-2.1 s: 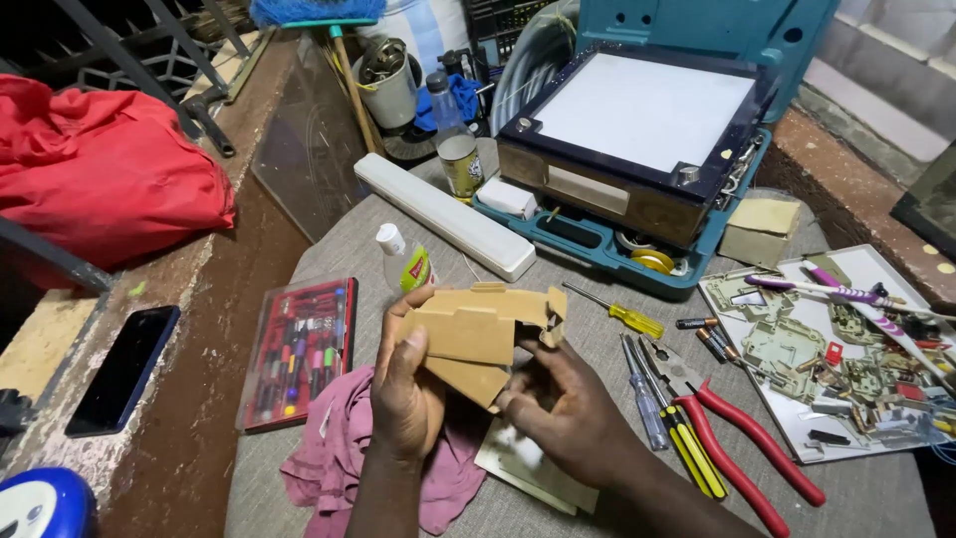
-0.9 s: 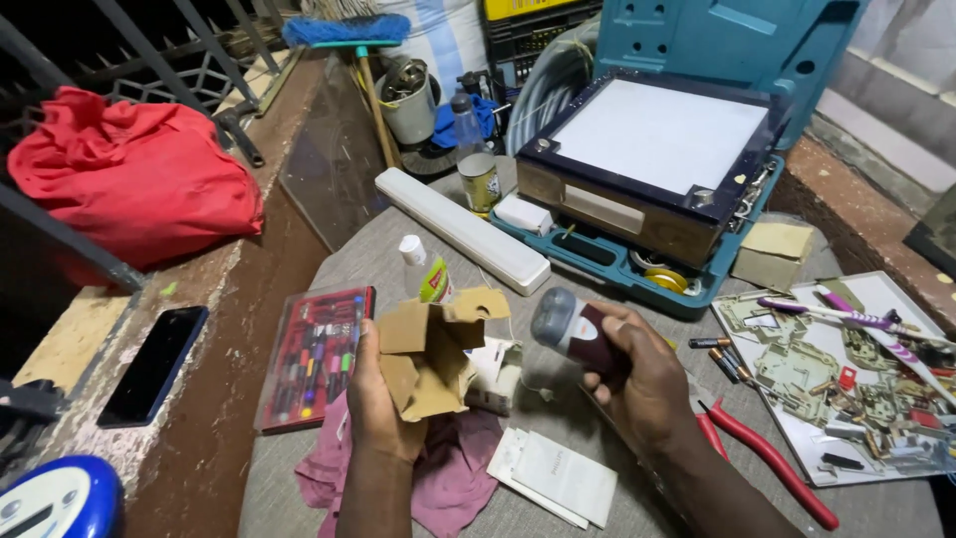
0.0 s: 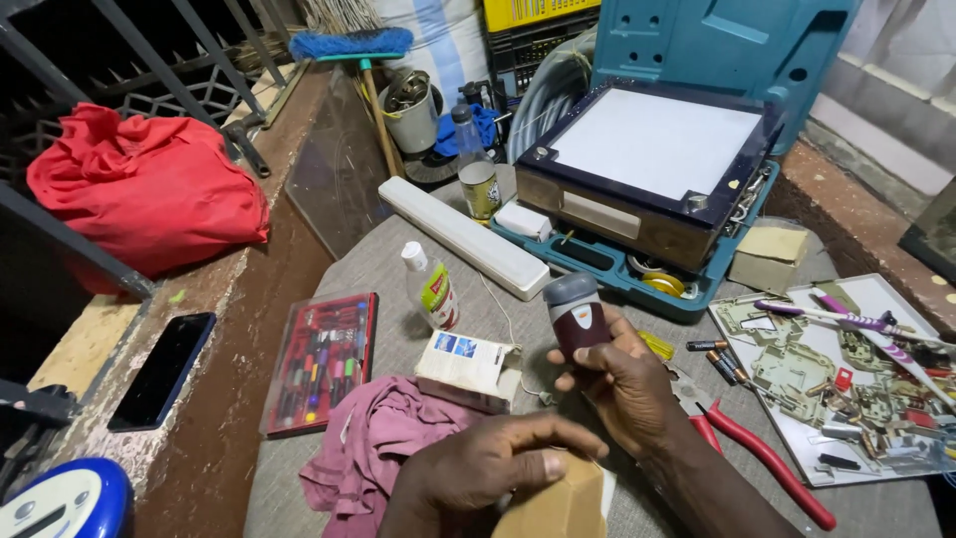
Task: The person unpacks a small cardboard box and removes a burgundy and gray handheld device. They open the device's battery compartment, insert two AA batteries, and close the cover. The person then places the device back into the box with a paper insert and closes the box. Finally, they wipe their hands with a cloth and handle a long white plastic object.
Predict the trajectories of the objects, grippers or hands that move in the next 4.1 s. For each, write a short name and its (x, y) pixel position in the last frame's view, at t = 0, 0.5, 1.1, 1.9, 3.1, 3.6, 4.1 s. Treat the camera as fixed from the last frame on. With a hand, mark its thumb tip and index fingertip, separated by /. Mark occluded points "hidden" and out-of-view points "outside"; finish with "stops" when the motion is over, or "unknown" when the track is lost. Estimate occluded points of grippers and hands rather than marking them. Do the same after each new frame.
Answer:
brown cardboard insert: (556, 502) (524, 505) (538, 498) (431, 451) (415, 486) stops
burgundy and gray electric shaver: (580, 323) (560, 325) (567, 344) (570, 341) (551, 348) stops
clear shaver cap: (569, 288) (548, 288) (556, 307) (561, 304) (542, 311) stops
burgundy battery cover: (583, 333) (564, 340) (571, 359) (574, 356) (555, 365) stops
left hand: (562, 457)/(596, 452) (552, 459)/(564, 446) (542, 341)/(535, 310) (447, 476)/(413, 378) (519, 328)/(548, 323) (526, 330)/(537, 313) (520, 329)/(543, 314)
right hand: (578, 358)/(581, 303) (571, 306)/(552, 312) (573, 306)/(553, 319) (592, 310)/(559, 327) (555, 335)/(539, 312) (559, 331)/(540, 314) (559, 337)/(554, 304)

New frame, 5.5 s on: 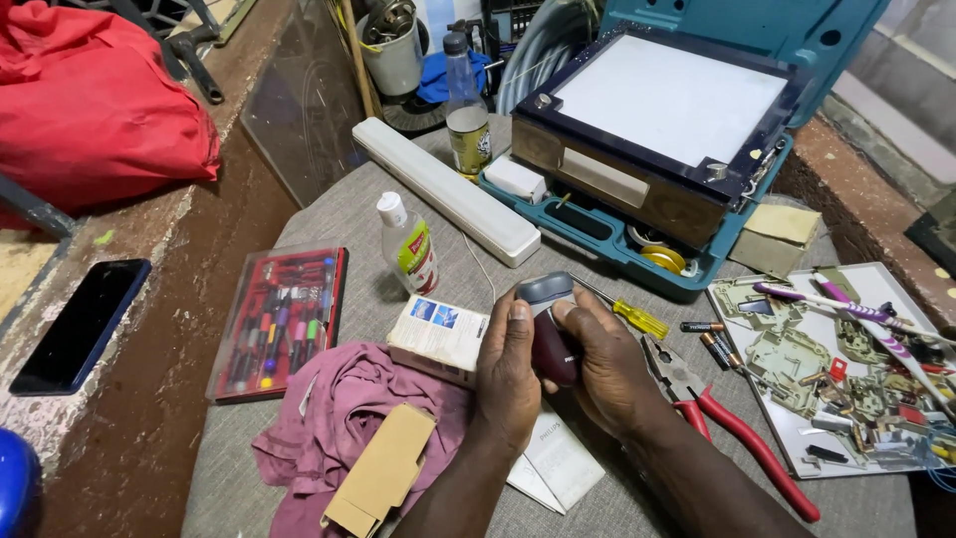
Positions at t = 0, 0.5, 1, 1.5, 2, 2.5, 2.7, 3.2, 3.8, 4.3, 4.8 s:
burgundy and gray electric shaver: (551, 329) (556, 345) (553, 338) (556, 339) (571, 311) (561, 326) (564, 327) (561, 339) (542, 315) (501, 306) (498, 323)
clear shaver cap: (545, 285) (537, 291) (531, 292) (502, 282) (528, 346) (519, 351) (518, 351) hidden hidden hidden hidden
burgundy battery cover: (553, 348) (577, 352) hidden hidden hidden hidden hidden hidden hidden hidden hidden
left hand: (518, 308)/(540, 284) (524, 308)/(532, 266) (506, 295)/(531, 277) (481, 287)/(487, 270) (539, 353)/(520, 338) (536, 347)/(514, 349) (536, 340)/(517, 335) (539, 320)/(539, 291) (542, 321)/(530, 280) (472, 297)/(471, 276) (491, 302)/(465, 277)
right hand: (559, 305)/(540, 284) (563, 304)/(533, 357) (561, 297)/(523, 327) (580, 281)/(521, 340) (614, 262)/(548, 313) (562, 288)/(545, 314) (570, 296)/(542, 328) (571, 308)/(558, 307) (556, 307)/(545, 285) (533, 332)/(524, 316) (524, 357)/(496, 331)

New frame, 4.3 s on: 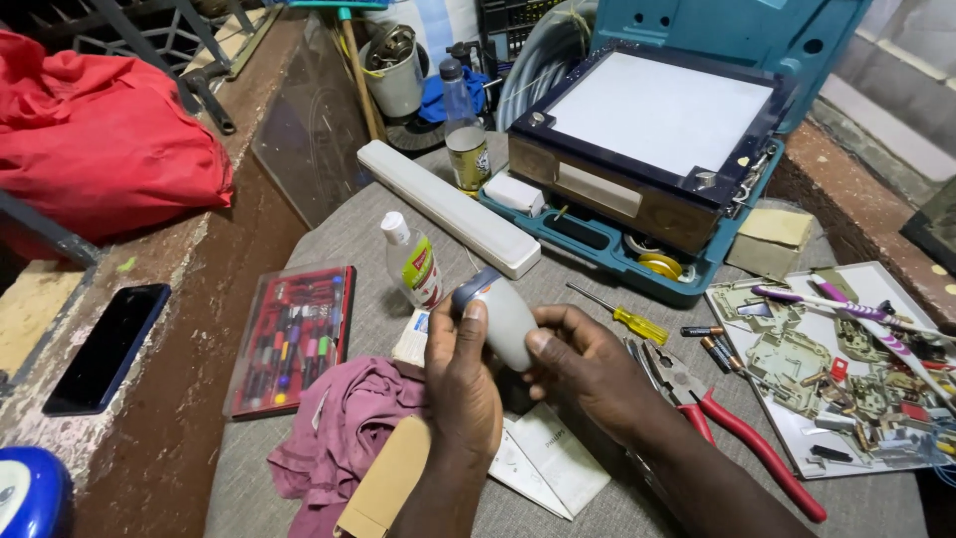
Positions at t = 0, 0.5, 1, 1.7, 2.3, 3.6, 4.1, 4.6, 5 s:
burgundy and gray electric shaver: (500, 317) (496, 333) (508, 336) (476, 347) (488, 342) (489, 343) (484, 338) (496, 334) (498, 330)
burgundy battery cover: hidden hidden (516, 350) (484, 352) (489, 333) (487, 334) (489, 335) (499, 329) (501, 323)
left hand: (471, 309)/(471, 289) (488, 313)/(464, 290) (469, 307)/(479, 284) (403, 312)/(450, 310) (422, 308)/(473, 313) (427, 308)/(461, 303) (424, 308)/(447, 296) (436, 307)/(461, 301) (437, 309)/(460, 302)
right hand: (531, 341)/(523, 326) (523, 365)/(496, 342) (546, 327)/(523, 362) (528, 360)/(531, 390) (536, 349)/(525, 323) (537, 367)/(512, 334) (524, 375)/(537, 364) (525, 364)/(549, 353) (525, 360)/(534, 366)

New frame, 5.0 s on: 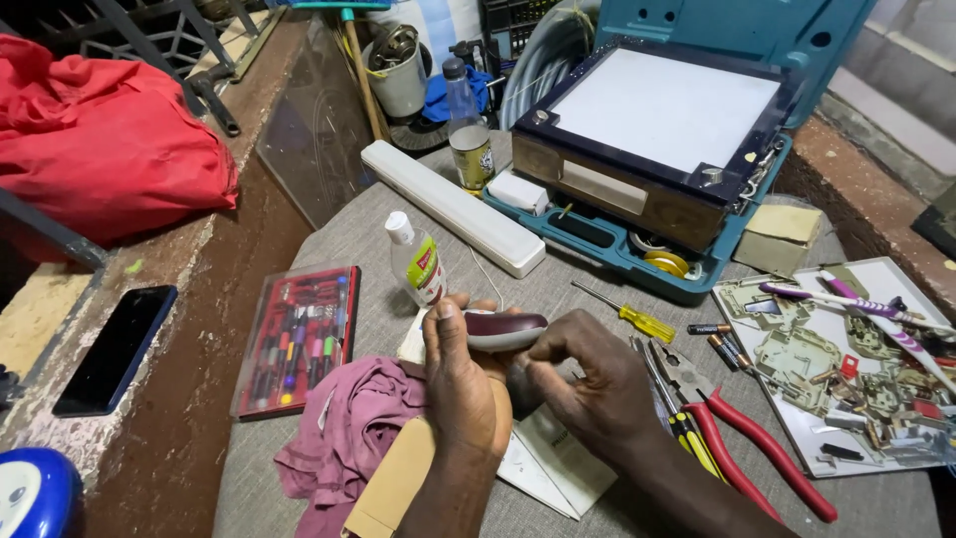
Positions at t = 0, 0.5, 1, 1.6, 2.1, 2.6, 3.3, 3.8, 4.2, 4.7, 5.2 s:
burgundy and gray electric shaver: (502, 330) (511, 348) (511, 345) (525, 359) (519, 338) (529, 337) (537, 333) (544, 312) (545, 334) (539, 354) (545, 354)
burgundy battery cover: (505, 323) (518, 352) (516, 346) (528, 355) hidden hidden (543, 323) (557, 308) (546, 333) (540, 371) (544, 372)
left hand: (440, 309)/(464, 302) (434, 313)/(478, 279) (437, 315)/(486, 297) (473, 316)/(501, 308) (443, 310)/(496, 290) (482, 313)/(516, 288) (477, 310)/(500, 278) (515, 336)/(496, 274) (565, 355)/(552, 311) (568, 372)/(543, 329) (561, 374)/(560, 322)
right hand: (529, 360)/(538, 366) (506, 394)/(508, 322) (506, 382)/(512, 324) (509, 393)/(514, 324) (509, 371)/(516, 333) (523, 345)/(531, 382) (516, 368)/(543, 317) (557, 333)/(564, 274) (566, 344)/(562, 294) (567, 374)/(582, 355) (573, 378)/(589, 360)

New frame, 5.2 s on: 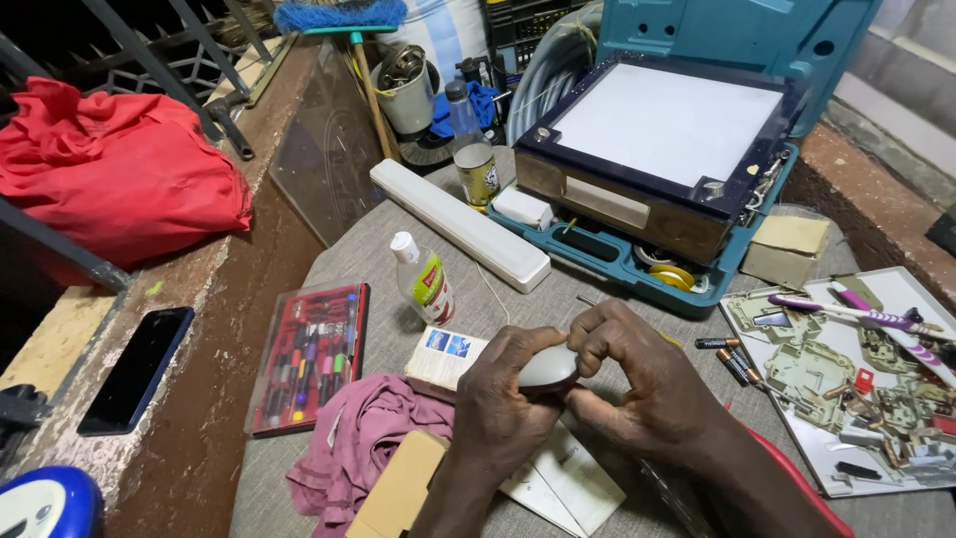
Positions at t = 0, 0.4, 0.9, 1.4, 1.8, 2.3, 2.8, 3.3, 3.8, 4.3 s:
burgundy and gray electric shaver: (548, 369) (559, 389) (582, 404) (583, 398) (590, 390) (516, 372) (519, 372) (533, 379) (538, 383) (541, 387)
burgundy battery cover: (548, 387) (561, 403) hidden hidden hidden (578, 396) (566, 448) (586, 449) stops
black and copper battery: (717, 342) (717, 342) (717, 342) (717, 342) (717, 342) (717, 342) (717, 342) (709, 341) (667, 341) (620, 341)
left hand: (565, 388)/(563, 338) (571, 420)/(579, 365) (589, 399)/(603, 403) (599, 389)/(624, 388) (594, 379)/(619, 379) (471, 326)/(534, 326) (460, 324)/(535, 334) (472, 328)/(545, 345) (476, 332)/(559, 339) (478, 332)/(562, 347)
right hand: (576, 393)/(591, 375) (585, 418)/(601, 393) (596, 431)/(615, 406) (606, 423)/(628, 402) (608, 421)/(629, 396) (600, 437)/(639, 420) (579, 462)/(562, 442) (731, 350)/(701, 331) (682, 326)/(677, 309) (638, 348)/(653, 348)

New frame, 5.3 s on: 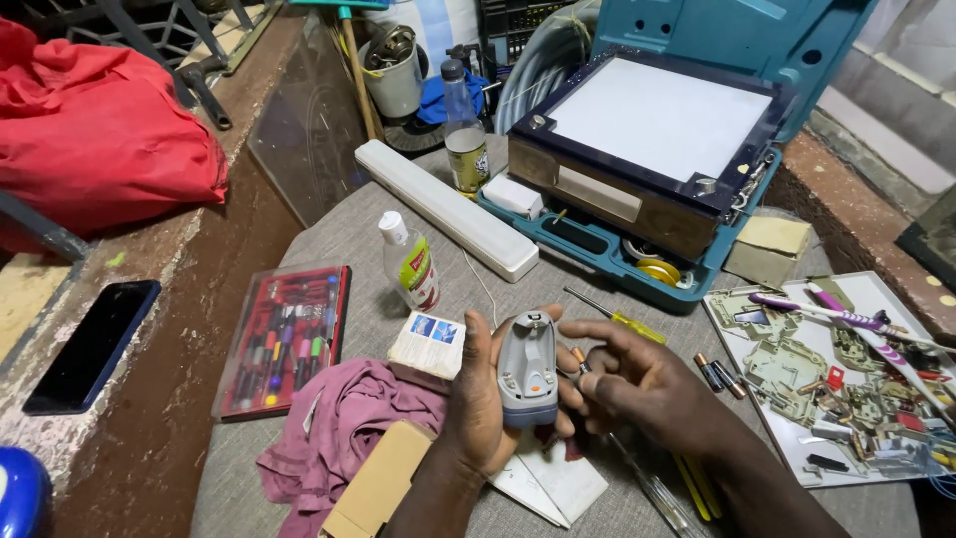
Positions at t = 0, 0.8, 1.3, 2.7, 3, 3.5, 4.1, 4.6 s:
black and copper battery: (583, 363) (598, 338) (592, 340) (565, 351) (557, 348) (562, 357) (556, 353) (554, 352)
left hand: (469, 315)/(562, 308) (461, 310)/(564, 318) (464, 309)/(563, 321) (498, 316)/(580, 347) (486, 309)/(573, 341) (492, 312)/(572, 346) (483, 311)/(567, 336) (478, 313)/(556, 334)
right hand: (591, 382)/(561, 331) (599, 349)/(591, 326) (596, 357)/(583, 326) (566, 361)/(566, 347) (564, 376)/(552, 349) (578, 365)/(568, 351) (587, 360)/(562, 335) (591, 355)/(578, 341)

